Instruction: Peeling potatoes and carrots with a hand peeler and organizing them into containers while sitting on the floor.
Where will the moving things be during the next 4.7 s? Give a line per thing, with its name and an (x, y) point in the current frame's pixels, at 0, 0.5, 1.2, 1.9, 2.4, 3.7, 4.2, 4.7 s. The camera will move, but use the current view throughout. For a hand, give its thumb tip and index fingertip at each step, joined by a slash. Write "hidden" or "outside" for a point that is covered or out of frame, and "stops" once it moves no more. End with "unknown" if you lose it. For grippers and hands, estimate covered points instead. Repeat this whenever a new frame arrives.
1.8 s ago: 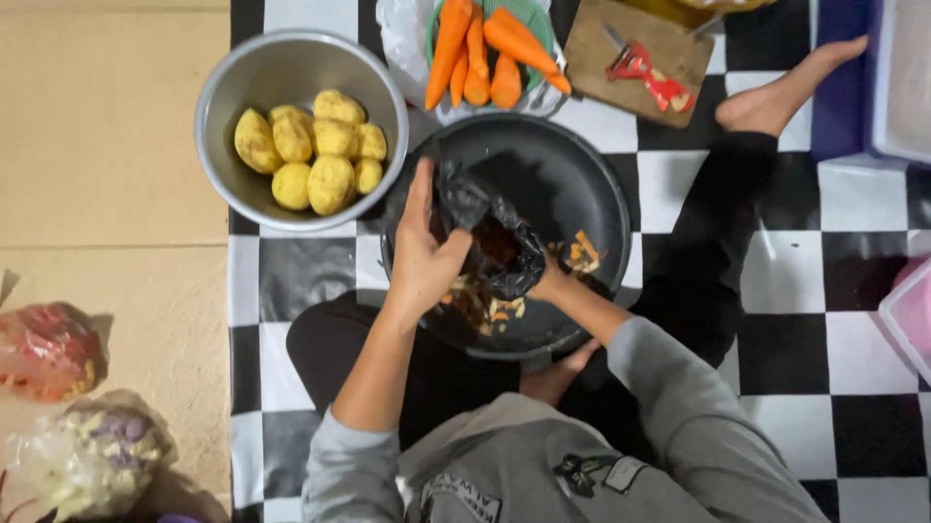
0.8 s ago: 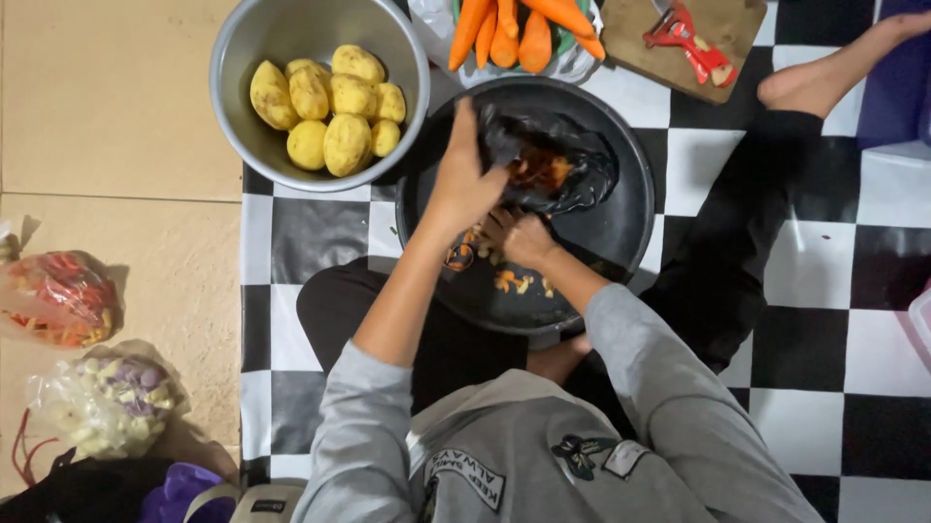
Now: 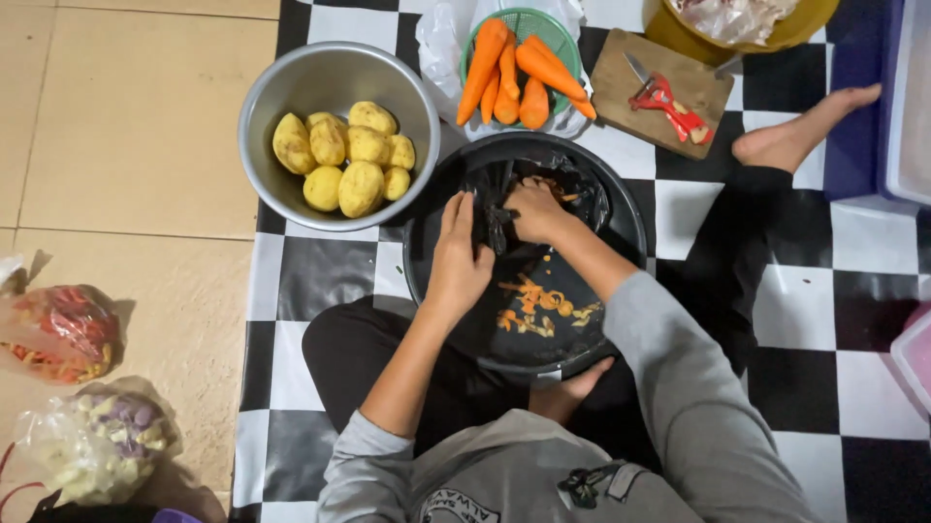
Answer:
black plastic bag: (541, 200) (538, 214) (608, 128) (523, 181) (524, 198) stops
pile of vegetable peels: (538, 305) (538, 305) (553, 311) (513, 308) (487, 329) (502, 205) (528, 194) (528, 194)
left hand: (483, 251)/(466, 191) (499, 273)/(498, 220) (560, 150)/(565, 116) (466, 223)/(466, 207) (413, 274)/(387, 261) (427, 277)/(393, 258) (424, 275)/(392, 256) (419, 275)/(394, 254)
right hand: (508, 217)/(511, 219) (606, 238)/(597, 232) (473, 334)/(467, 312) (561, 324)/(533, 277) (484, 353)/(457, 307) (501, 189)/(523, 200) (486, 299)/(477, 283) (537, 327)/(552, 293)

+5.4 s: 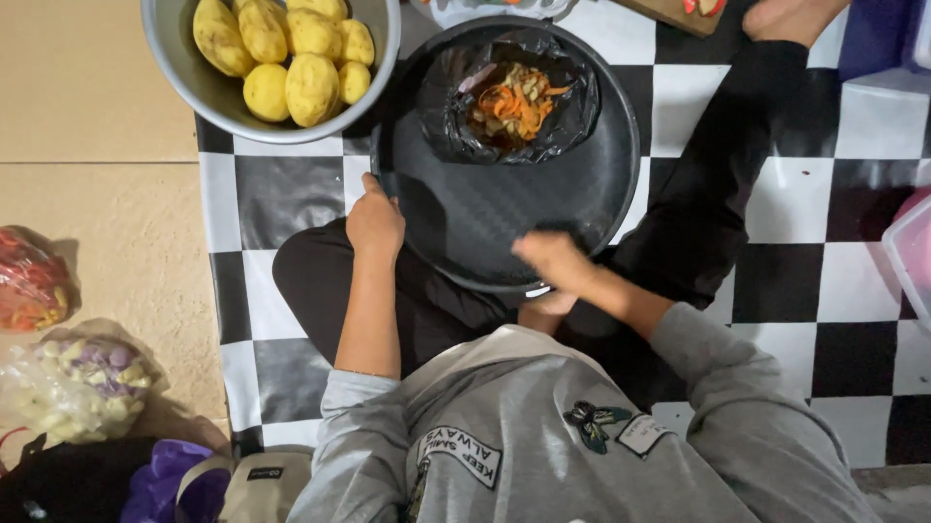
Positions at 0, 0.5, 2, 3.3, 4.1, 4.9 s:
black plastic bag: (512, 102) (512, 102) (509, 111) outside stops
wooden cutting board: (676, 12) (676, 12) (676, 12) (676, 12) outside (460, 183)
red-handled paring knife: outside outside outside outside outside (462, 153)
red vegetable peeler: (701, 6) (701, 6) (701, 6) (701, 6) outside (480, 170)
left hand: (391, 200)/(363, 179) (409, 195)/(371, 176) (608, 361)/(697, 345) (674, 345)/(712, 341) outside/(606, 7) (437, 189)/(433, 183)
right hand: (519, 253)/(525, 258) (501, 115)/(504, 94) (542, 120)/(545, 100) outside (720, 18)/(735, 3) (491, 191)/(492, 157)

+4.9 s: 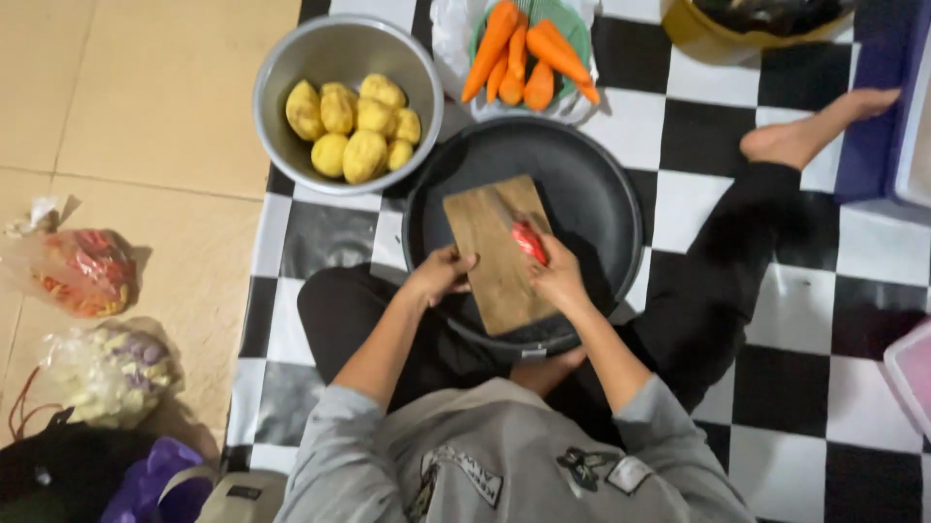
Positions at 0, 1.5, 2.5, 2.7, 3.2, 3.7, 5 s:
wooden cutting board: (503, 254) (563, 283) stops
red vegetable peeler: (531, 244) (578, 231) (589, 212) (589, 212) (589, 212) hidden (405, 290)
left hand: (477, 258)/(474, 252) (581, 272)/(577, 264) (581, 239)/(598, 246) (598, 242)/(606, 250) (558, 258)/(562, 258) outside (479, 303)/(465, 275)
right hand: (527, 266)/(532, 236) (590, 233)/(586, 231) (633, 228)/(584, 231) (649, 256)/(604, 205) (602, 213)/(607, 206) (590, 218)/(603, 198) (447, 276)/(456, 256)

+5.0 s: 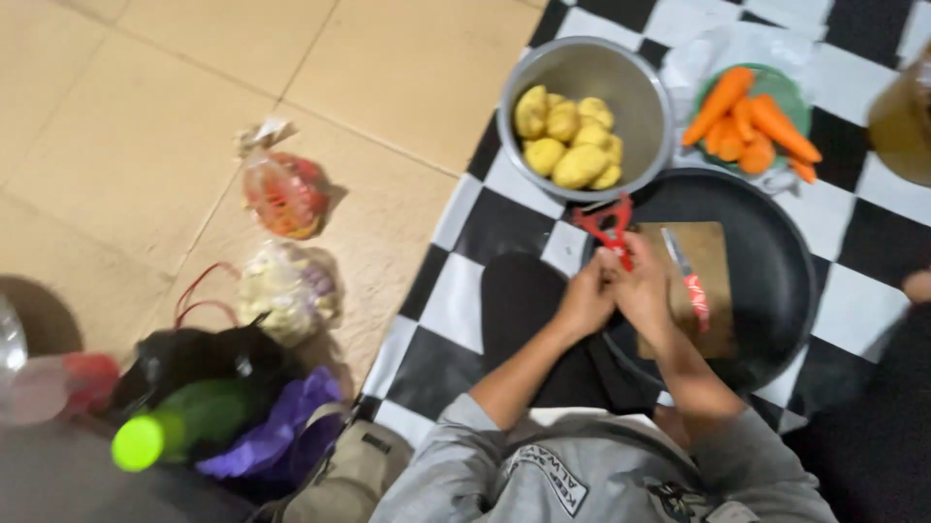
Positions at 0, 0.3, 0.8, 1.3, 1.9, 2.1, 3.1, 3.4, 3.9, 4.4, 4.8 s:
round black tray: (703, 280) (703, 280) (703, 280) (696, 315) (744, 342) (748, 336) (791, 335) stops
red-handled paring knife: (687, 276) (687, 276) (697, 289) (695, 306) (758, 394) (742, 386) (750, 384) (790, 387) (777, 376) (745, 333) (789, 343)
red vegetable peeler: (610, 232) (365, 231) (360, 215) stops
pink-handled knife: hidden hidden hidden hidden hidden hidden (669, 171) (723, 262) (792, 340) stops
steel bowl of peeled potatoes: (585, 119) (585, 119) (585, 119) (585, 119) (585, 119) (585, 119) (585, 119) (585, 119) (585, 119) (596, 131) (629, 187)
left hand: (619, 288)/(611, 259) (387, 250)/(381, 254) (480, 257)/(468, 253) (574, 255)/(579, 228) (643, 242)/(650, 221) (645, 226)/(649, 204) (649, 200)/(643, 189) (709, 282)/(703, 261) (754, 340)/(756, 318) (609, 201)/(608, 198) (578, 267)/(587, 256)
right hand: (601, 251)/(614, 237) (693, 263)/(705, 241) (693, 303)/(724, 291) (674, 332)/(688, 326) (727, 390)/(728, 391) (722, 389)/(719, 390) (710, 380)/(710, 371) (754, 370)/(751, 366) (736, 364)/(741, 358) (716, 321)/(714, 323) (759, 349)/(763, 344)

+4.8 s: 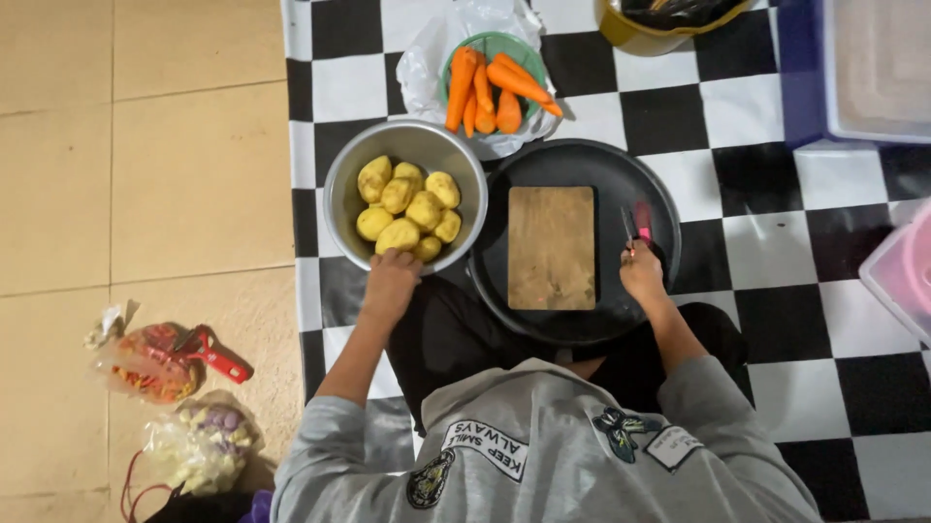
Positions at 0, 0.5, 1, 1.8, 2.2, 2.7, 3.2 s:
red-handled paring knife: (630, 235) (463, 227) (647, 319) (732, 326) (782, 319) (607, 264) (583, 258)
steel bowl of peeled potatoes: (404, 198) (382, 218) (597, 213) (750, 218) (748, 200) stops
peeled potato: (397, 237) (397, 237) (397, 237) (397, 237) (714, 202) (552, 234) (538, 252)
left hand: (418, 282)/(418, 269) (339, 264)/(322, 252) (511, 236)/(504, 215) (650, 218)/(662, 203) (723, 201)/(695, 187) (568, 252)/(554, 211) (550, 271)/(537, 236)
right hand: (625, 252)/(628, 245) (448, 238)/(461, 232) (644, 269)/(654, 276) (747, 290)/(746, 300) (757, 324)/(765, 316) (610, 271)/(598, 283) (583, 274)/(584, 277)

